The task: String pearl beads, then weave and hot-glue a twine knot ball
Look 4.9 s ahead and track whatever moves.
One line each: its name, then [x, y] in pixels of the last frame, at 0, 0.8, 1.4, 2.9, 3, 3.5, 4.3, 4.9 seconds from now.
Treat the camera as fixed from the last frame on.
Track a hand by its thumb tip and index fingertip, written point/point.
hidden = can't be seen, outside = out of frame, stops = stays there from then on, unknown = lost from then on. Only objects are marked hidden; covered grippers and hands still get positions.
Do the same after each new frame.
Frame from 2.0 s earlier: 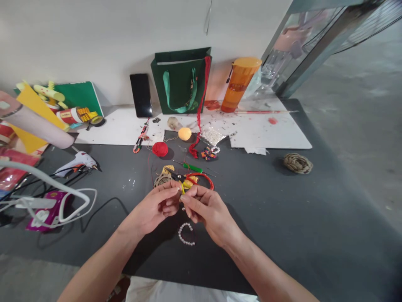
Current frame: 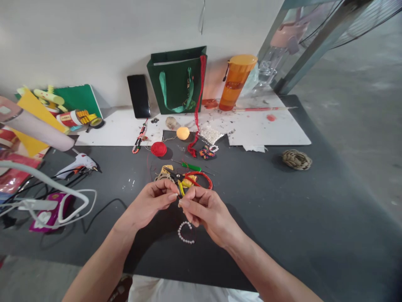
left hand: [178, 195]/[176, 195] [178, 200]/[176, 200] [178, 199]/[174, 201] [170, 188]/[173, 178] [170, 187]/[173, 179] [174, 185]/[175, 184] [177, 187]/[182, 183] [174, 187]/[178, 184]
right hand: [180, 200]/[188, 208] [178, 200]/[186, 207] [177, 201]/[183, 206] [186, 184]/[190, 194] [186, 184]/[189, 193] [180, 190]/[185, 198] [182, 190]/[187, 199] [180, 193]/[186, 202]

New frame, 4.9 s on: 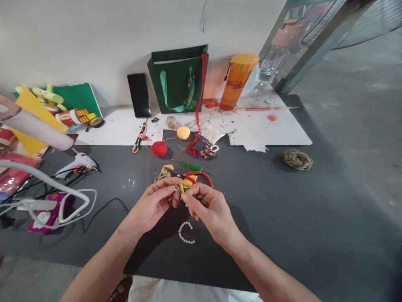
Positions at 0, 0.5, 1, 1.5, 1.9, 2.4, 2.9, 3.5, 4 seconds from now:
left hand: [175, 187]/[179, 184] [177, 187]/[180, 183] [178, 188]/[181, 180] [179, 189]/[184, 185] [176, 187]/[179, 184] [176, 188]/[177, 180] [177, 189]/[179, 179] [179, 191]/[179, 180] [180, 196]/[178, 178]

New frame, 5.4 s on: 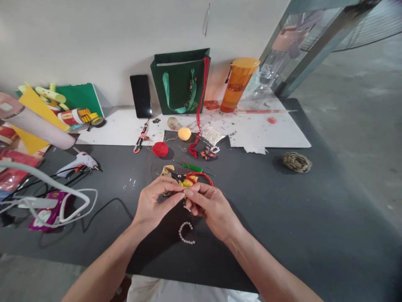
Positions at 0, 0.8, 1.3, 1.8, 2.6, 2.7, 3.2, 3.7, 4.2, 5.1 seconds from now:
right hand: [185, 190]/[188, 199] [189, 185]/[185, 199] [186, 188]/[187, 198] [184, 191]/[184, 198] [185, 190]/[183, 199] [185, 189]/[183, 199] [185, 190]/[184, 197] [184, 191]/[184, 199] [185, 189]/[183, 198] [180, 200]/[179, 192]

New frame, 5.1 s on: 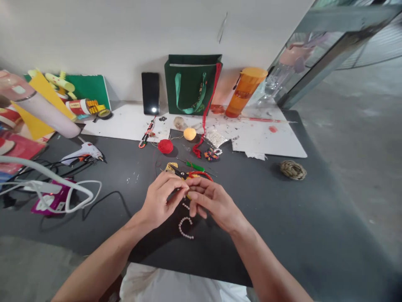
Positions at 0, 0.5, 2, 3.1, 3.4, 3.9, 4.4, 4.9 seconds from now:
pearl bead strand on red thread: [184, 220] [178, 230] [227, 209] [195, 217] [207, 200] [205, 197] [204, 195] [193, 202]
left hand: [183, 188]/[187, 189] [170, 175]/[175, 177] [195, 216]/[199, 203] [198, 201]/[195, 209] [203, 201]/[202, 208] [190, 172]/[189, 177] [165, 175]/[166, 176] [199, 200]/[200, 202]
right hand: [187, 193]/[184, 187] [189, 217]/[189, 218] [307, 198]/[304, 209] [252, 196]/[255, 205] [212, 188]/[212, 196] [202, 187]/[204, 194] [201, 187]/[203, 194] [187, 190]/[192, 197]

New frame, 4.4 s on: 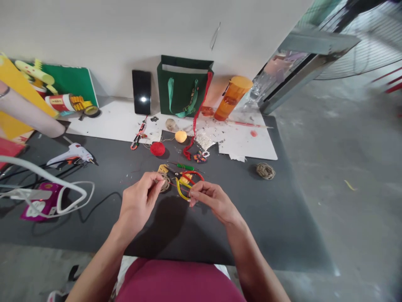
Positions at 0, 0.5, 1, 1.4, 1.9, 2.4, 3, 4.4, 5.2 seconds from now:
pearl bead strand on red thread: [193, 200] [184, 205] [186, 194] [181, 194] [177, 195] [175, 196] [168, 196] [164, 201] [175, 207]
left hand: [159, 183]/[160, 183] [189, 203]/[189, 203] [173, 193]/[173, 204] [164, 189]/[166, 199] [156, 190]/[151, 203] [148, 184]/[146, 198] [158, 189]/[160, 203] [159, 197]/[168, 190] [161, 210]/[163, 212]
right hand: [191, 192]/[192, 197] [179, 195]/[183, 200] [192, 194]/[190, 199] [191, 190]/[186, 195] [186, 191]/[190, 193] [181, 195]/[176, 194] [166, 196]/[167, 203] [163, 197]/[165, 208] [172, 206]/[168, 207]

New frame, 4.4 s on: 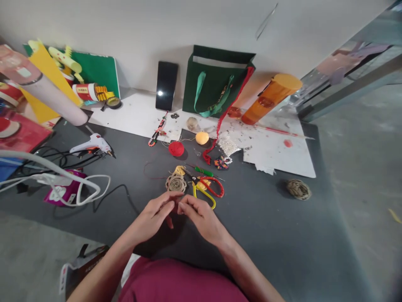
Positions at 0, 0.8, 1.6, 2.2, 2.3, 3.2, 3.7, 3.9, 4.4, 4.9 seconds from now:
pearl bead strand on red thread: [180, 206] [189, 213] [179, 214] [189, 205] [190, 203] [189, 215] [191, 216] [191, 215] [187, 196] [176, 178]
left hand: [175, 202]/[184, 195] [174, 214]/[176, 216] [171, 208]/[168, 215] [160, 202]/[158, 207] [156, 199]/[154, 204] [149, 195]/[151, 200] [148, 178]/[151, 180] [170, 190]/[179, 176] [174, 194]/[175, 199] [169, 179]/[165, 185]
right hand: [180, 202]/[180, 214] [186, 212]/[181, 211] [181, 214]/[181, 222] [192, 201]/[190, 209] [193, 199]/[192, 207] [182, 216]/[179, 222] [184, 201]/[185, 209] [179, 202]/[181, 208] [182, 195]/[180, 196] [187, 173]/[186, 176]

